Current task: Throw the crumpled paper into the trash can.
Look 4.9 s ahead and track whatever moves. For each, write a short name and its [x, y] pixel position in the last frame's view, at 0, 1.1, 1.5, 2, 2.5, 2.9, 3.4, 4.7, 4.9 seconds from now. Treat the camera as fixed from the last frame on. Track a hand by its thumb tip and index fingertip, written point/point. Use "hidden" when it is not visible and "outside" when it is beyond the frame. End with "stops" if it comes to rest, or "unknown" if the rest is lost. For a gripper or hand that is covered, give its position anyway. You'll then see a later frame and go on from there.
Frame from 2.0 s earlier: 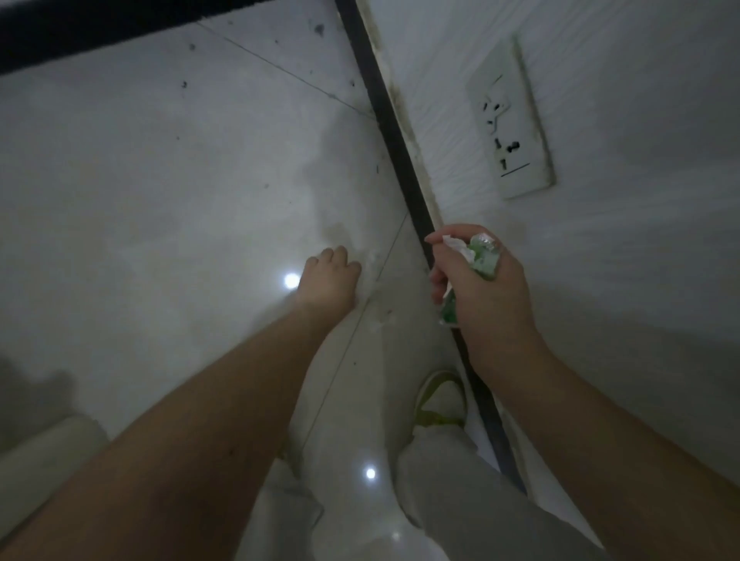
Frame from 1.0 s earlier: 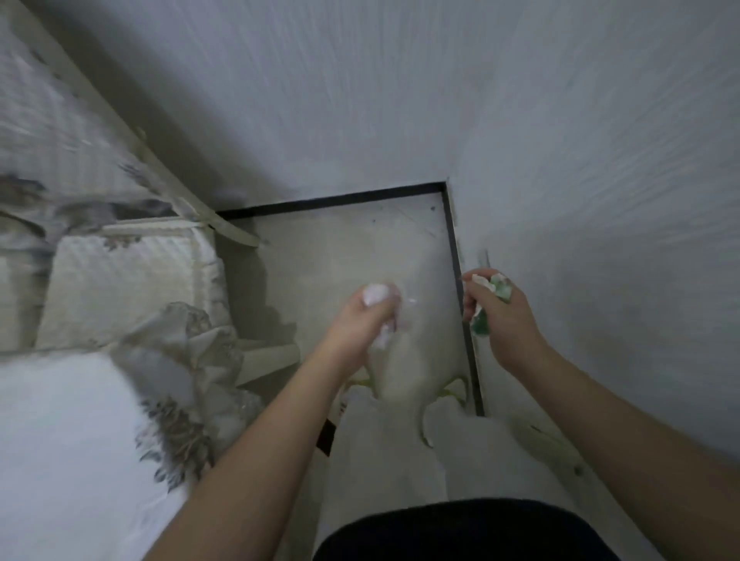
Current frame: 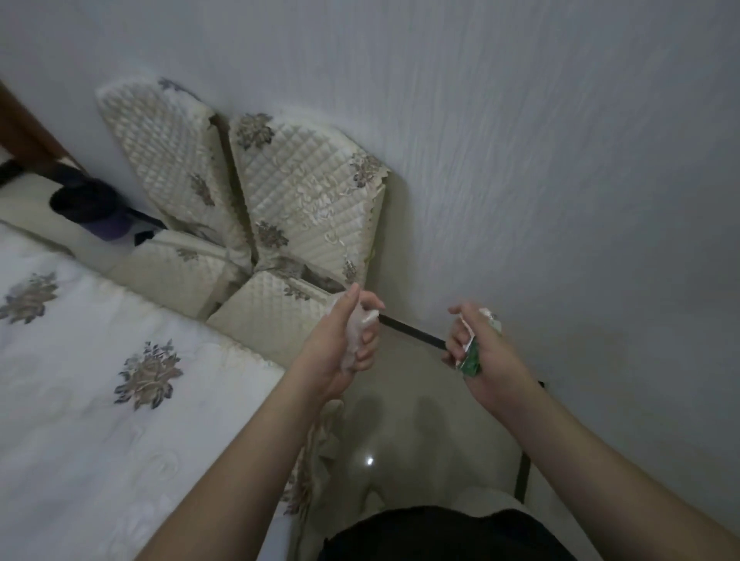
crumpled white translucent wrapper: [356, 330] outside hidden hidden hidden hidden hidden hidden hidden
crumpled green and white paper: [473, 345] outside outside hidden hidden hidden hidden hidden hidden
left hand: [361, 284]/[378, 307] outside unknown
right hand: [457, 302]/[451, 313] outside unknown

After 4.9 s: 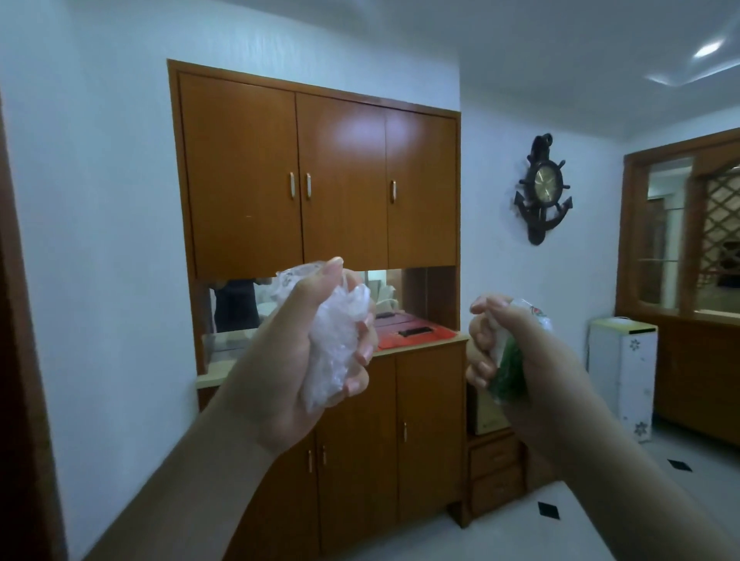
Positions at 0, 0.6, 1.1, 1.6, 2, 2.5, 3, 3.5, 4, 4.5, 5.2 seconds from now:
crumpled white translucent wrapper: [334, 338] [456, 302] [492, 291] [617, 275] [637, 281] [674, 284] outside outside outside outside outside
crumpled green and white paper: [510, 361] [467, 309] [566, 308] [694, 291] [702, 292] [729, 293] outside outside outside outside outside
right hand: [487, 298]/[469, 315] [453, 285]/[452, 286] [558, 284]/[552, 288] [685, 266]/[683, 269] [695, 272]/[694, 274] [727, 275]/[724, 277] outside outside outside outside outside

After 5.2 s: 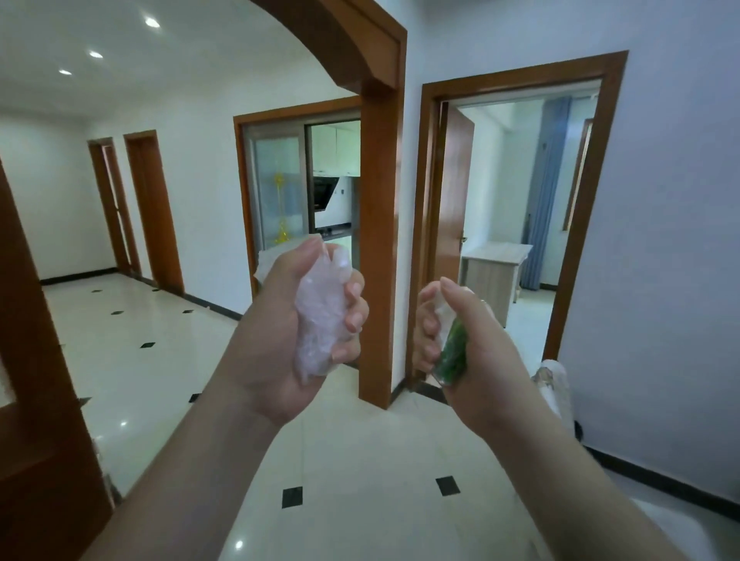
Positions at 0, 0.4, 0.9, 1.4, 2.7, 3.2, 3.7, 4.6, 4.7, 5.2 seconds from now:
crumpled white translucent wrapper: [320, 310] [396, 242] [453, 224] [421, 219] [512, 222] [530, 222] [571, 250] [575, 337] [571, 350] [555, 397]
crumpled green and white paper: [451, 345] [488, 292] [514, 240] [464, 236] [542, 234] [561, 239] [607, 273] [601, 358] [594, 373] [561, 433]
left hand: [325, 240]/[349, 256] [402, 208]/[412, 219] [456, 202]/[465, 210] [428, 203]/[433, 209] [518, 211]/[521, 216] [535, 213]/[538, 217] [581, 241]/[581, 246] [580, 337]/[582, 336] [574, 350]/[577, 350] [552, 397]/[561, 396]
right hand: [431, 284]/[416, 300] [470, 247]/[460, 258] [505, 205]/[496, 212] [449, 209]/[448, 215] [529, 213]/[527, 216] [547, 216]/[545, 219] [595, 246]/[593, 247] [593, 330]/[592, 331] [588, 345]/[588, 346] [559, 410]/[565, 411]

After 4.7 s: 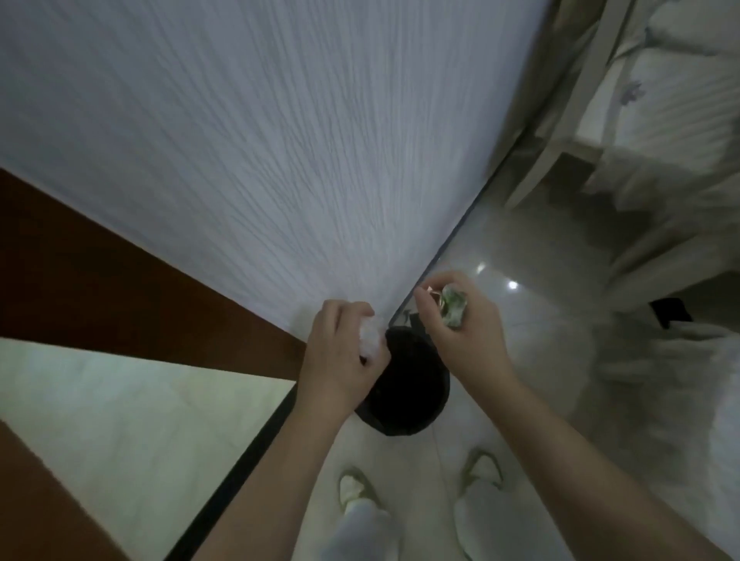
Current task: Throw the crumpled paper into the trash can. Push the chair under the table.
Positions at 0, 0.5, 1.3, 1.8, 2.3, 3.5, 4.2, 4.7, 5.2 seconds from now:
crumpled white translucent wrapper: [370, 337] [390, 380] [393, 373] stops
crumpled green and white paper: [451, 305] [418, 374] [404, 362] [404, 362] [404, 362] hidden hidden hidden hidden
dining chair with quilted floral cover: [703, 434] [703, 434] [703, 434] [703, 434] [703, 434] [703, 434] [703, 434] [703, 434] outside
left hand: [386, 338]/[371, 311] [387, 387]/[382, 359] [393, 395]/[385, 358] [389, 393]/[376, 354] [413, 423]/[398, 342] unknown
right hand: [418, 292]/[420, 297] [407, 376]/[409, 364] [413, 395]/[404, 352] [425, 403]/[425, 359] [503, 446]/[512, 363] unknown

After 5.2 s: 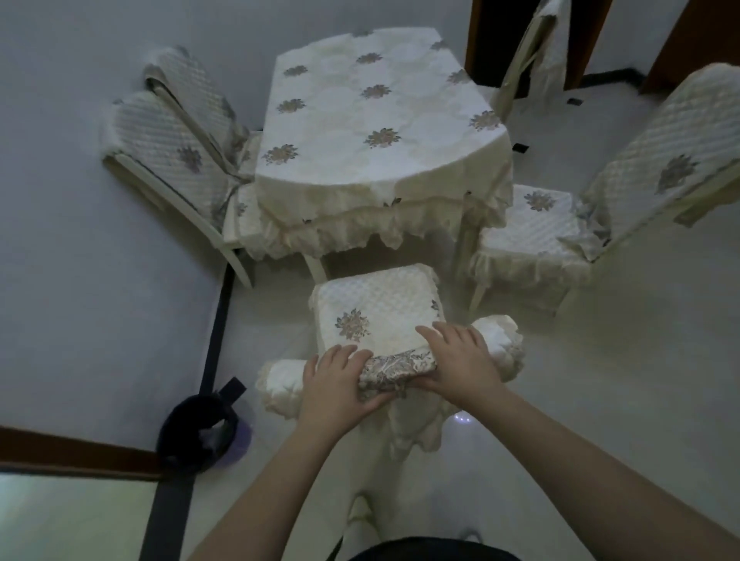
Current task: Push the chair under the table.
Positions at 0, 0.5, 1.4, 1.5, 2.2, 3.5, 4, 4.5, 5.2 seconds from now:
dining chair with quilted floral cover: [387, 353] [389, 354] [360, 330] [359, 324] [388, 261] [386, 229] [394, 225] [389, 230] [387, 229]
left hand: [392, 392]/[368, 358] [375, 383]/[360, 361] [341, 368]/[334, 349] [340, 363]/[334, 343] [365, 287]/[358, 275] [357, 251]/[345, 240] stops
right hand: [403, 380]/[418, 323] [416, 374]/[411, 344] [412, 356]/[426, 338] [411, 351]/[423, 332] [422, 275]/[430, 263] [410, 234]/[415, 224] [416, 229]/[421, 220] [411, 232]/[413, 224] [411, 233]/[413, 226]

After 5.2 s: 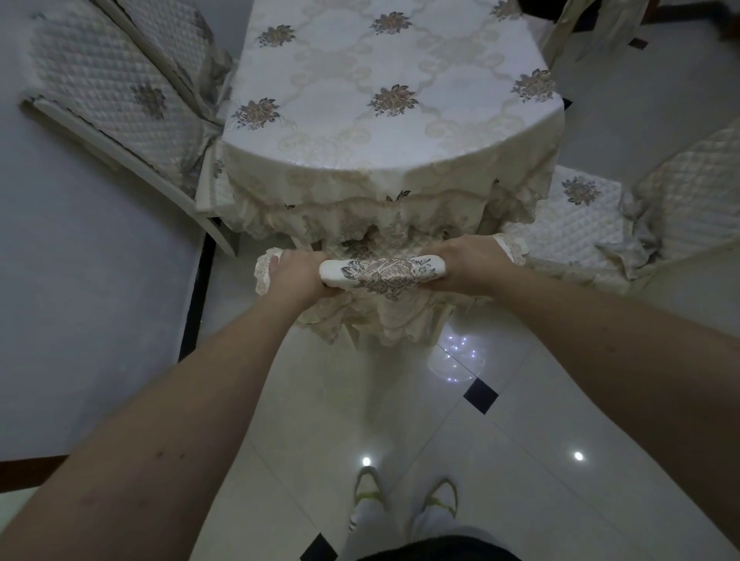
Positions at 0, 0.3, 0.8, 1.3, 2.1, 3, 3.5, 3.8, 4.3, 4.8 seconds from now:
dining chair with quilted floral cover: [383, 279] [378, 278] [374, 285] [362, 323] [362, 323] hidden hidden hidden hidden hidden
left hand: [342, 291]/[331, 271] [342, 292]/[330, 271] [346, 292]/[330, 261] [517, 303]/[521, 247] outside outside outside outside outside outside
right hand: [417, 281]/[420, 267] [416, 282]/[419, 263] [434, 290]/[467, 240] [608, 346]/[655, 290] outside unknown

